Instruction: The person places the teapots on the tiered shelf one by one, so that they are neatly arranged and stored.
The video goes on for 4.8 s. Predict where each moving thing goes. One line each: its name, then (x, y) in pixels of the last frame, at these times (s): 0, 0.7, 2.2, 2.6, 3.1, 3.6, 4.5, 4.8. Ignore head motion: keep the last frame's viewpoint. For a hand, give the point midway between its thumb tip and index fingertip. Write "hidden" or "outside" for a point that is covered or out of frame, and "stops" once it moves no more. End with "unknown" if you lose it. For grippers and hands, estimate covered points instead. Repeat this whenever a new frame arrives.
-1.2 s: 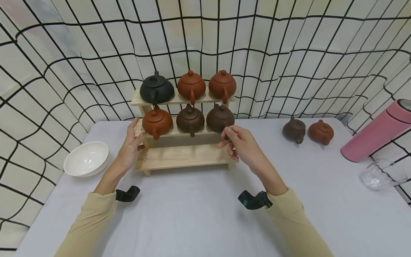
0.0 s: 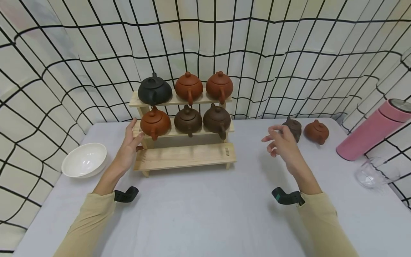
dark brown clay teapot: (292, 128) (292, 128) (244, 113) (184, 154) (175, 157) (168, 156) stops
right hand: (261, 128) (286, 140) (252, 136) (194, 171) (173, 172) (157, 175) (267, 142) (308, 141)

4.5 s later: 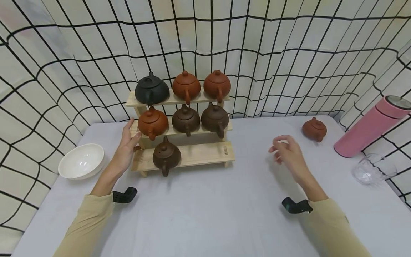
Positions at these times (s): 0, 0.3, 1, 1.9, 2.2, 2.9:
reddish-brown clay teapot: (314, 129) (314, 129) (314, 131) (259, 150) (227, 166) (205, 149)
right hand: (265, 141) (306, 139) (307, 135) (265, 161) (237, 174) (202, 164)

